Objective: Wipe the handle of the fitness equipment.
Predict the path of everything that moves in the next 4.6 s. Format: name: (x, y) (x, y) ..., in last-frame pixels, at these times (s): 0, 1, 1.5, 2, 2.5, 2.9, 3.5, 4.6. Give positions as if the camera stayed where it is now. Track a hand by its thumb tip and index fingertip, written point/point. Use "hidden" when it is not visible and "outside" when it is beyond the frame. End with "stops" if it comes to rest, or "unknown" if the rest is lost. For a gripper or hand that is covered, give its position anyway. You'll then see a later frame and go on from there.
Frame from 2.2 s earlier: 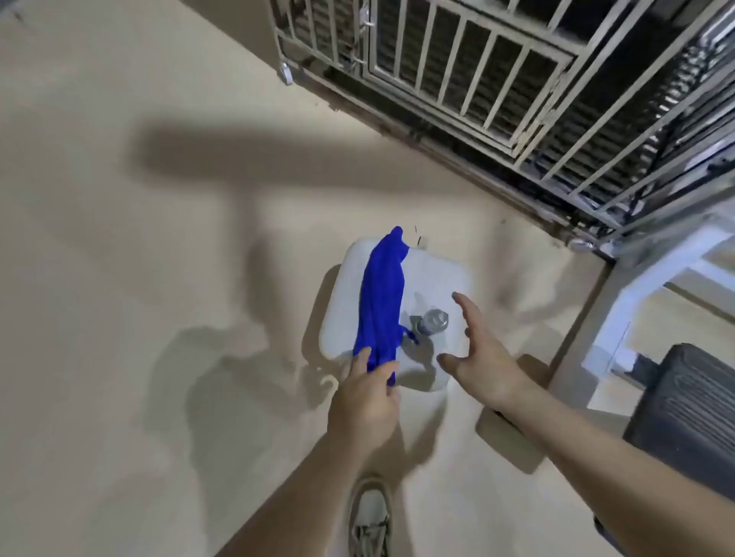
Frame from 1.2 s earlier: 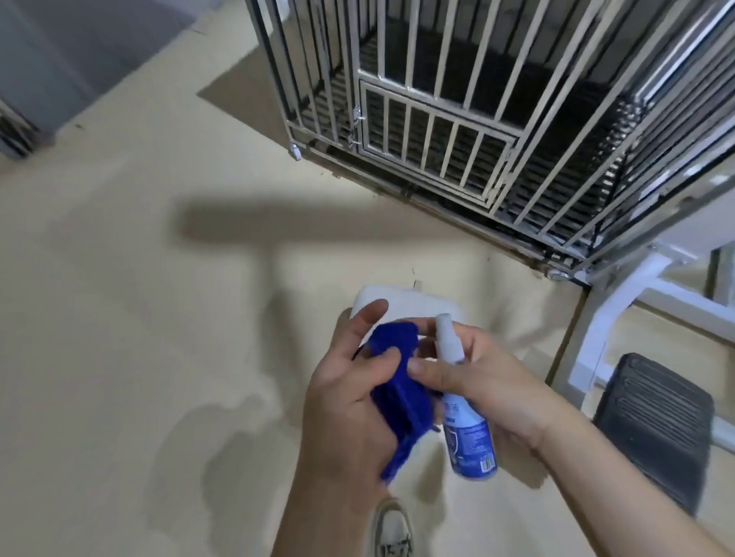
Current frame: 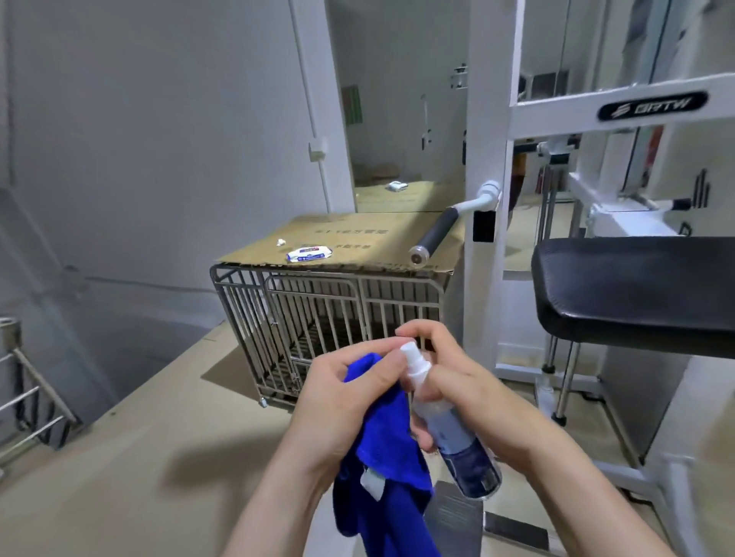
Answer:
blue towel: (387, 459) (437, 293) (434, 308) (426, 274) (411, 209) (435, 264) (422, 278) (454, 241)
small disinfectant spray bottle: (454, 431) (479, 284) (474, 279) (480, 261) (480, 246) (483, 250) (478, 252) (483, 275)
left hand: (415, 360)/(423, 349) (432, 226)/(440, 230) (393, 254)/(404, 240) (402, 249)/(392, 211) (413, 151)/(416, 134) (460, 216)/(457, 191) (451, 241)/(432, 244) (459, 249)/(459, 213)
right hand: (420, 393)/(392, 344) (464, 227)/(451, 276) (448, 232)/(450, 263) (467, 212)/(461, 242) (475, 199)/(464, 228) (479, 206)/(468, 232) (472, 208)/(462, 234) (468, 231)/(461, 252)

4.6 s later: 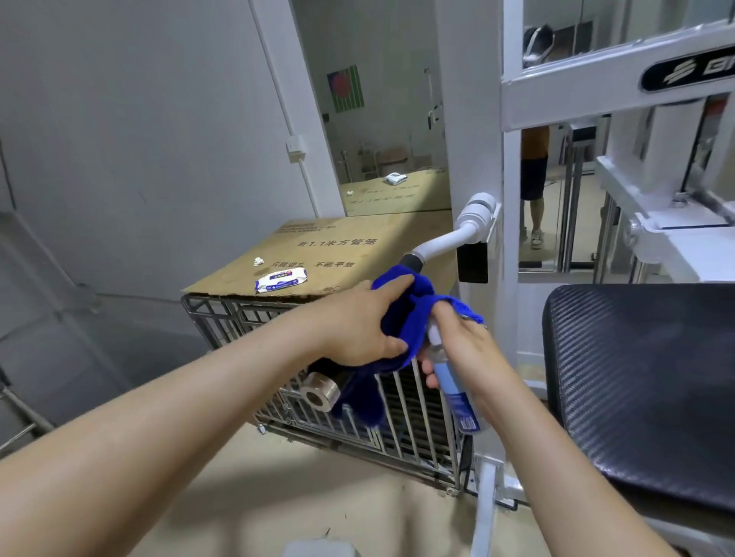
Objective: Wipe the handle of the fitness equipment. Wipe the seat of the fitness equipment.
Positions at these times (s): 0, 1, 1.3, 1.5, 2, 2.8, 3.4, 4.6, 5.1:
blue towel: (402, 327) (329, 420) (323, 409) (347, 402) (397, 335) outside (555, 482) (585, 389) (565, 317)
small disinfectant spray bottle: (452, 385) (456, 347) (450, 360) (443, 366) (461, 405) outside outside outside outside
left hand: (408, 346)/(413, 275) (306, 397)/(361, 369) (358, 370)/(387, 357) (383, 353)/(375, 310) (411, 281)/(402, 255) (472, 446)/(507, 409) (528, 498)/(515, 374) (602, 354)/(548, 299) (581, 305)/(530, 281)
right hand: (427, 306)/(417, 340) (443, 268)/(428, 317) (436, 283)/(421, 332) (426, 284)/(415, 335) (449, 309)/(428, 370) (724, 482)/outside (720, 414)/outside (640, 242)/(673, 291) (639, 238)/(673, 284)

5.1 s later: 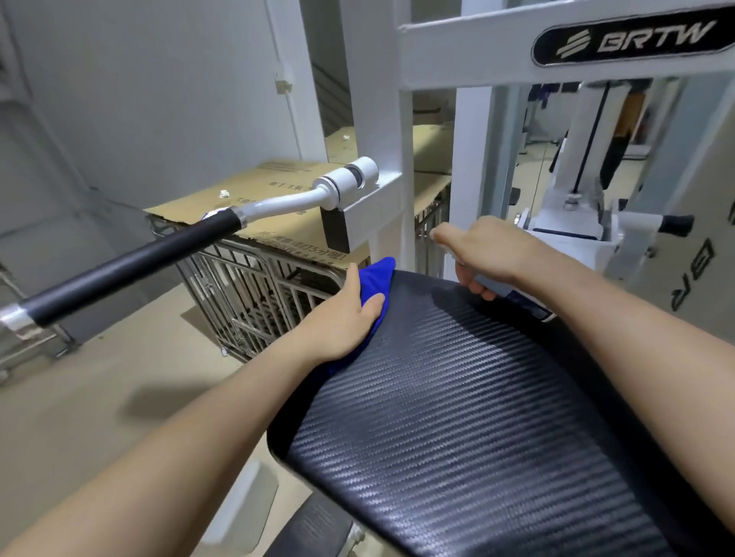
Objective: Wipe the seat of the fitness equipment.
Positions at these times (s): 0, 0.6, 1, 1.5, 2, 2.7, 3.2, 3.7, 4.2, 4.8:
blue towel: (371, 301) (394, 347) (399, 314) (350, 402) (362, 397) (398, 352) (442, 365) (548, 555) (529, 373) outside
small disinfectant spray bottle: (511, 293) (532, 318) (524, 335) (577, 435) (636, 523) outside outside outside outside outside
left hand: (380, 292)/(356, 258) (407, 386)/(420, 320) (407, 299)/(408, 264) (411, 416)/(434, 352) (448, 449)/(481, 381) (506, 352)/(503, 302) (568, 341)/(555, 294) outside (666, 347)/(642, 299) outside
right hand: (436, 232)/(459, 287) (446, 245)/(471, 299) (460, 267)/(485, 325) (490, 313)/(512, 396) (546, 356)/(554, 454) (589, 328)/(643, 391) (675, 285)/(681, 349) (700, 369)/(734, 467) outside outside

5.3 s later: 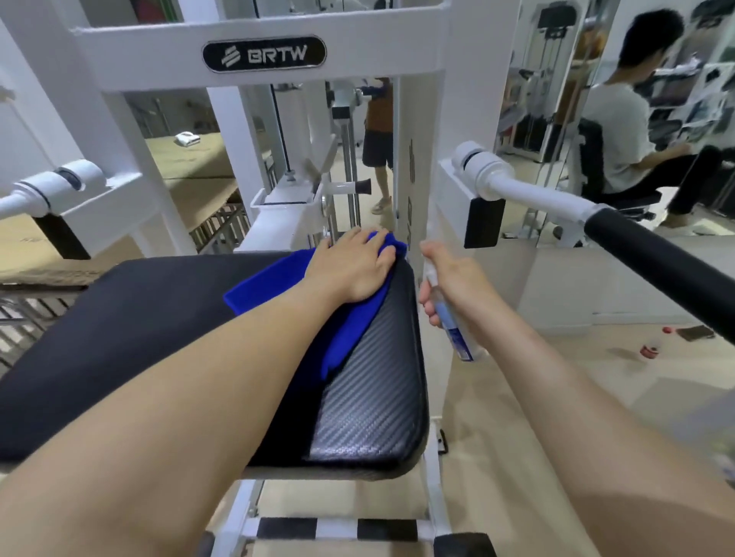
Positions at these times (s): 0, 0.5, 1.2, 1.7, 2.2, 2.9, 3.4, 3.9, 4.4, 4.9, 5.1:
blue towel: (322, 301) (321, 384) (250, 392) (337, 413) (369, 364) (377, 298) (377, 309) (343, 289) (173, 299) (156, 289) (128, 300)
small disinfectant spray bottle: (447, 316) (446, 305) (482, 472) (489, 433) (458, 428) (447, 320) (436, 317) (417, 257) (198, 243) (225, 248) (180, 250)
left hand: (388, 246)/(384, 232) (421, 350)/(406, 299) (311, 313)/(293, 281) (446, 408)/(445, 372) (438, 428)/(415, 340) (423, 276)/(400, 255) (417, 266)/(406, 251) (353, 244)/(347, 255) (178, 257)/(197, 262) (170, 251)/(171, 276) (111, 262)/(107, 289)
right hand: (418, 242)/(415, 293) (410, 237)/(410, 284) (427, 405)/(449, 469) (462, 347)/(454, 397) (420, 359)/(411, 336) (417, 257)/(412, 278) (402, 254)/(393, 272) (349, 237)/(385, 250) (191, 260)/(209, 252) (162, 269)/(200, 267) (131, 274)/(150, 270)

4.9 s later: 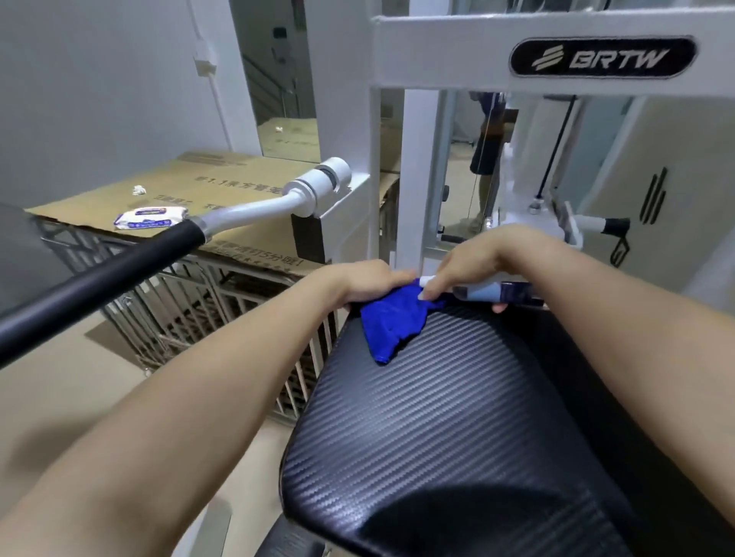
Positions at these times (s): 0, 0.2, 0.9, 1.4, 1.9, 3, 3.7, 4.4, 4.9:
blue towel: (394, 318) (378, 330) (327, 454) (358, 485) outside outside (648, 383) (734, 386) outside
small disinfectant spray bottle: (488, 292) (441, 285) (336, 367) (305, 427) outside outside outside outside outside
left hand: (418, 279)/(404, 303) (369, 284)/(365, 316) (308, 416)/(318, 418) (297, 458)/(292, 431) outside outside (614, 404)/(648, 317) outside outside
right hand: (417, 303)/(441, 302) (388, 303)/(395, 296) (302, 401)/(301, 394) (281, 458)/(307, 445) outside outside outside outside outside

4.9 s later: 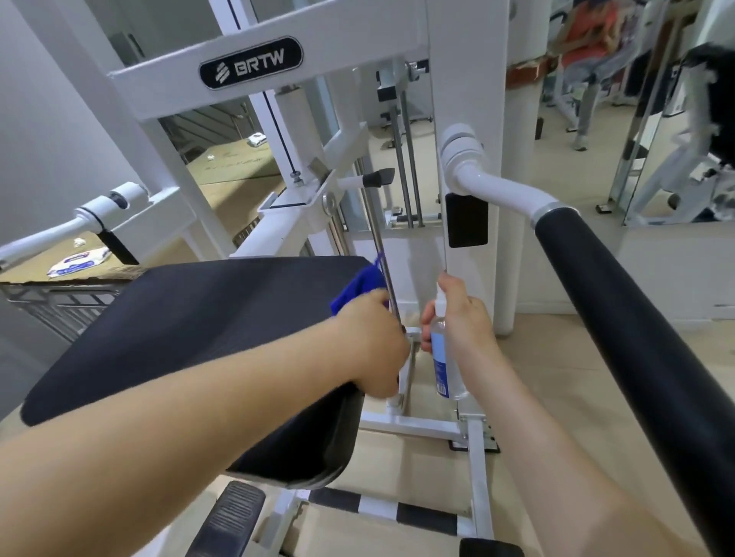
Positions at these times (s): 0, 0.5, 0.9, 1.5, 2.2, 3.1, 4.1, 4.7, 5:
blue towel: (361, 287) (360, 354) (306, 453) (260, 455) (108, 440) (87, 352) (207, 259) (260, 235) (311, 272)
small disinfectant spray bottle: (443, 347) (420, 416) (355, 545) (319, 504) (116, 402) (131, 310) (225, 261) (368, 280) (380, 302)
left hand: (398, 375)/(374, 368) (384, 412)/(359, 412) (266, 516)/(294, 515) (306, 522)/(300, 469) (127, 452)/(101, 425) (81, 315)/(116, 327) (210, 244)/(202, 264) (296, 243)/(279, 268) (356, 242)/(336, 265)
right hand: (437, 274)/(421, 317) (420, 331)/(386, 378) (368, 440)/(328, 500) (249, 489)/(300, 479) (100, 421)/(129, 414) (81, 313)/(105, 312) (182, 196)/(199, 238) (347, 197)/(338, 247) (380, 221)/(359, 268)

